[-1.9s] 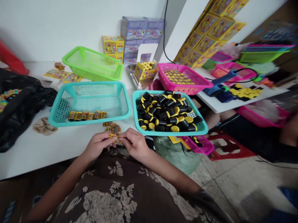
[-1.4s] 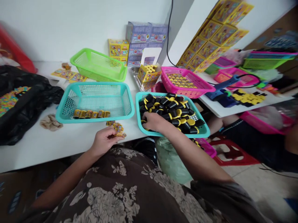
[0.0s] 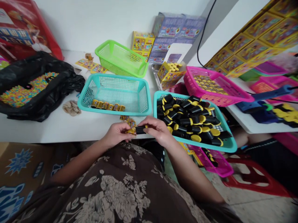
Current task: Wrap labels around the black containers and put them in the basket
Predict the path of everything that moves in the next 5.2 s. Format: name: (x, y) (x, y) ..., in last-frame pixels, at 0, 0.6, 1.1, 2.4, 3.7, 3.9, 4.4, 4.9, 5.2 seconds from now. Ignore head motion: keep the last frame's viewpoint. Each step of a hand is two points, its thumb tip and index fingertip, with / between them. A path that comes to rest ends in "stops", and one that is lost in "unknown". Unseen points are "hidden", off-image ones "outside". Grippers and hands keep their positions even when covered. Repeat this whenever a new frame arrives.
black container with yellow lid: (142, 129) (136, 132) (135, 132) (133, 130) (128, 130) (129, 131) (127, 132) (128, 129) (127, 126)
yellow printed label: (132, 131) (132, 130) (131, 130) (129, 132) (125, 133) (125, 134) (124, 134) (126, 129) (126, 126)
left hand: (136, 137)/(131, 134) (132, 131)/(131, 134) (131, 131)/(129, 133) (132, 136)/(132, 132) (129, 130)/(127, 130) (129, 131)/(127, 131) (126, 130)/(127, 131) (125, 125)/(129, 127) (125, 124)/(123, 126)
right hand: (145, 129)/(139, 129) (137, 131)/(138, 137) (138, 130)/(139, 135) (133, 123)/(136, 128) (129, 131)/(130, 128) (129, 132)/(131, 130) (129, 134)/(127, 130) (128, 132)/(130, 128) (128, 132)/(129, 125)

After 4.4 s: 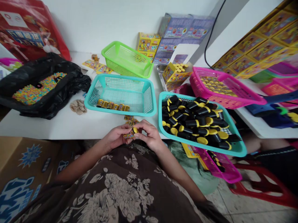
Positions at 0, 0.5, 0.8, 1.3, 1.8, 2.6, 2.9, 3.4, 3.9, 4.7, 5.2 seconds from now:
black container with yellow lid: (132, 131) (134, 128) (133, 126) (133, 125) (132, 125) (133, 125) (133, 126) (132, 126) (133, 127) (131, 130) (135, 130)
yellow printed label: (129, 134) (132, 128) (131, 125) (132, 123) (132, 123) (133, 123) (133, 123) (132, 124) (133, 125) (129, 129) (134, 130)
left hand: (132, 129)/(133, 131) (131, 124)/(134, 127) (131, 124)/(128, 125) (129, 119)/(133, 124) (131, 120)/(133, 121) (131, 121)/(134, 123) (132, 123)/(134, 125) (131, 121)/(134, 124) (133, 124)/(134, 126) (136, 135)/(132, 128) (140, 136)/(140, 126)
right hand: (134, 134)/(133, 129) (133, 132)/(135, 128) (134, 131)/(135, 125) (135, 132)/(134, 123) (134, 130)/(132, 124) (134, 129)/(133, 122) (136, 130)/(133, 123) (135, 130)/(133, 123) (136, 130)/(134, 126) (136, 128)/(135, 127) (141, 126)/(140, 129)

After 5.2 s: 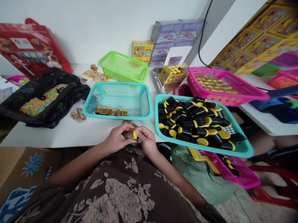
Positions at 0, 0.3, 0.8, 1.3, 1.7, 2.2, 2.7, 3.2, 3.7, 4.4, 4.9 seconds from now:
black container with yellow lid: (130, 134) (128, 114) stops
black container with yellow lid: hidden hidden hidden hidden hidden hidden hidden hidden hidden (160, 124) (139, 135)
yellow printed label: (129, 134) (126, 114) stops
yellow printed label: hidden hidden hidden hidden hidden (131, 129) (131, 129) (130, 130) (132, 130) (133, 134) (131, 136)
left hand: (136, 140)/(135, 131) (135, 119)/(132, 113) (133, 114)/(128, 111) (108, 121)/(103, 128) (82, 117)/(79, 116) (121, 127)/(116, 130) (130, 127)/(124, 129) (132, 131)/(129, 134) (132, 133)/(125, 136) (136, 137)/(127, 138) (134, 140)/(129, 136)
right hand: (136, 130)/(135, 133) (137, 130)/(135, 130) (137, 135)/(137, 136) (139, 133)/(139, 136) (137, 131)/(138, 134) (137, 131)/(137, 134) (137, 134)/(137, 133) (133, 131)/(133, 132) (168, 125)/(169, 123) (157, 128)/(158, 124) (139, 139)/(136, 135)

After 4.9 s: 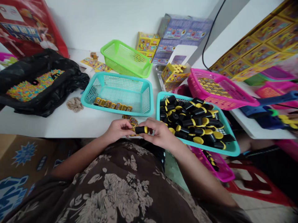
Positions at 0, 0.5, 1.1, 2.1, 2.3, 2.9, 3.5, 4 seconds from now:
black container with yellow lid: (142, 130) (141, 130) (139, 130) (132, 129) (130, 129) (130, 130) (132, 128) (131, 125)
yellow printed label: (133, 130) (132, 131) (131, 130) (128, 134) (127, 133) (127, 133) (131, 125) (130, 123)
left hand: (136, 134)/(131, 131) (133, 132)/(130, 126) (130, 131)/(128, 126) (130, 131)/(132, 129) (130, 128)/(132, 128) (130, 126)/(131, 130) (129, 121)/(132, 124) (130, 120)/(132, 122)
right hand: (142, 134)/(138, 129) (141, 135)/(140, 129) (138, 135)/(138, 129) (129, 131)/(129, 126) (130, 131)/(127, 126) (129, 134)/(129, 127) (131, 132)/(133, 125) (133, 129)/(131, 121)

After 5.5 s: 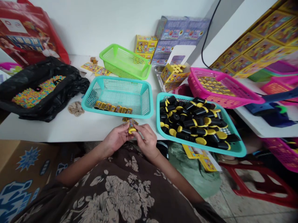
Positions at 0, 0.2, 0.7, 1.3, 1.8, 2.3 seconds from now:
left hand: (129, 123)/(132, 124) (131, 124)/(132, 127) (132, 125)/(132, 129) (131, 124)/(132, 131) stops
right hand: (134, 132)/(132, 125) (134, 133)/(130, 127) (135, 130)/(133, 131) (135, 131)/(132, 127) (134, 132)/(133, 128) (136, 133)/(135, 130)

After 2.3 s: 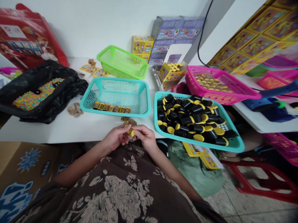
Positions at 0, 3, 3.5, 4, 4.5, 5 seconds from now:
black container with yellow lid: (130, 131) hidden (133, 110) stops
yellow printed label: (129, 129) hidden (133, 110) stops

